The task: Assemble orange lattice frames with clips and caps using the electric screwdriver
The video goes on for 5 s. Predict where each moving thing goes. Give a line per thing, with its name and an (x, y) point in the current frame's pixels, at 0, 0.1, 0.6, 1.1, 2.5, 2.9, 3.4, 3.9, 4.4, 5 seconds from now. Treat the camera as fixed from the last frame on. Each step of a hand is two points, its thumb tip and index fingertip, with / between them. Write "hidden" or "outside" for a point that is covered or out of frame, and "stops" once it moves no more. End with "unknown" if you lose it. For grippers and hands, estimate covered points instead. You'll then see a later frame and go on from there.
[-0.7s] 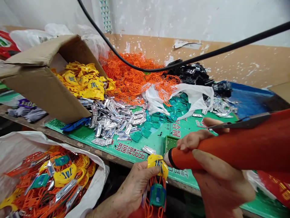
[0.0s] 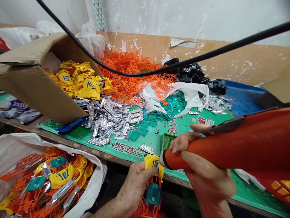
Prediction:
orange electric screwdriver: (231, 144) (236, 145) (262, 113) (216, 113) (241, 148) (238, 154) (236, 153) (245, 161) (273, 163) (217, 112)
left hand: (162, 168)/(160, 175) (161, 169)/(160, 178) (162, 168)/(163, 172) (163, 166)/(165, 170) (158, 161)/(159, 163) (158, 161)/(158, 163) (159, 161)/(159, 164) (160, 164)/(160, 168) (160, 165)/(161, 166) (160, 169)/(162, 171)
right hand: (182, 149)/(194, 128) (183, 150)/(194, 128) (210, 117)/(224, 107) (188, 115)/(194, 115) (226, 149)/(230, 119) (208, 158)/(220, 127) (196, 156)/(213, 126) (188, 160)/(206, 135) (208, 160)/(222, 132) (190, 114)/(197, 108)

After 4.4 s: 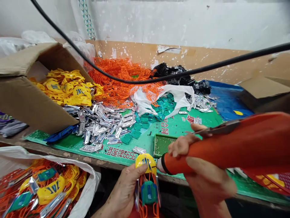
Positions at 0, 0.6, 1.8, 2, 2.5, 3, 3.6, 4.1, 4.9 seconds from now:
orange electric screwdriver: (231, 148) (197, 110) (192, 112) (207, 108) (208, 151) (203, 146) (200, 145) (202, 146) (210, 148)
orange lattice frame with yellow cap and teal clip: (148, 186) (145, 189) (150, 201) (148, 198) (147, 190) (148, 191) (148, 191) (147, 193) (147, 198)
left hand: (150, 164)/(153, 166) (151, 168)/(154, 171) (154, 195)/(161, 193) (149, 184)/(158, 188) (143, 166)/(149, 174) (144, 168)/(148, 176) (145, 168)/(147, 176) (145, 168)/(147, 177) (148, 172)/(147, 178)
right hand: (186, 153)/(196, 127) (175, 114)/(181, 108) (171, 115)/(177, 112) (182, 113)/(189, 107) (201, 151)/(206, 119) (178, 152)/(185, 122) (170, 152)/(179, 125) (169, 154)/(180, 132) (173, 157)/(183, 130)

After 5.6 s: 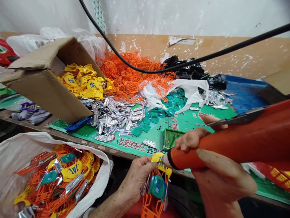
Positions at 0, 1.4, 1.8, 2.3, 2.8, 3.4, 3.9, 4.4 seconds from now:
orange electric screwdriver: (233, 140) (234, 141) (236, 143) (240, 143) (251, 150) (280, 141) outside hidden
orange lattice frame with yellow cap and teal clip: (157, 184) (160, 186) (161, 187) (162, 186) (162, 189) (156, 184) (136, 194) (128, 181)
left hand: (161, 163)/(157, 168) (164, 165)/(161, 169) (162, 165)/(161, 170) (163, 164)/(161, 173) (165, 165)/(165, 171) (156, 164)/(160, 163) (145, 164)/(145, 178) (93, 202)/(115, 179)
right hand: (195, 148)/(206, 120) (191, 148)/(205, 128) (190, 149)/(202, 129) (189, 151)/(199, 129) (187, 155)/(197, 130) (227, 142)/(242, 122) (183, 158)/(213, 123) (140, 161)/(142, 154)

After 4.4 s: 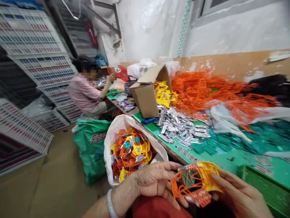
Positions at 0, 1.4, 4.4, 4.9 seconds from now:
left hand: (176, 173)/(187, 171) (98, 162)/(102, 159) (125, 143)/(129, 141) unknown

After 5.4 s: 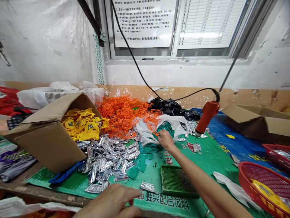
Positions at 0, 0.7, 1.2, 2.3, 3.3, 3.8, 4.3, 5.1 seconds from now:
orange lattice frame: (156, 134) (146, 159) (140, 177) (143, 178) (145, 179) (147, 181) (148, 183) (149, 185)
teal plastic clip: hidden hidden hidden (155, 172) (153, 178) (153, 181) (153, 182) (153, 186)
left hand: (129, 211)/outside (145, 153)/(146, 153) (136, 163)/(141, 161) (140, 166)/(139, 166) (147, 174)/(147, 171) (148, 175)/(149, 172) (148, 176)/(151, 173) (149, 179)/(151, 177)
right hand: (155, 136)/(156, 132) (153, 164)/(153, 169) (145, 186)/(146, 190) (155, 175)/(149, 168) (151, 185)/(148, 170) (149, 187)/(147, 170) (151, 188)/(148, 173) (152, 191)/(150, 177)

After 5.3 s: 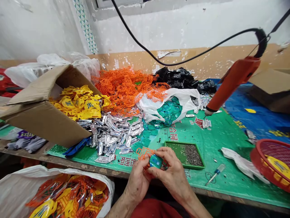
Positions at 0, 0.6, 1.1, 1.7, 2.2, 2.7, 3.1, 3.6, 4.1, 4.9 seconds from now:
orange electric screwdriver: (232, 84) (232, 84) (232, 84) (232, 84) (232, 84) (232, 84) (232, 84) (227, 91) (209, 114) (208, 117)
orange lattice frame: (151, 160) (154, 165) (157, 169) (157, 170) (159, 171) (162, 172) (158, 177) (163, 184) (168, 182) (169, 182)
teal plastic clip: (155, 161) (157, 165) (161, 170) (160, 171) (160, 169) (162, 170) (158, 173) (163, 179) (167, 176) (168, 176)
left hand: (150, 157)/(153, 156) (162, 167)/(161, 158) (165, 172)/(164, 164) (165, 174)/(163, 167) (164, 172)/(163, 163) (166, 172)/(165, 164) (163, 172)/(162, 166) (167, 180)/(168, 175) (170, 178)/(172, 173) (171, 177)/(173, 173)
right hand: (151, 167)/(152, 156) (157, 170)/(157, 157) (163, 176)/(163, 170) (163, 178)/(162, 171) (162, 176)/(165, 166) (161, 177)/(171, 162) (212, 159)/(228, 144) (213, 91)/(218, 81) (185, 120)/(190, 120) (187, 121)/(191, 120)

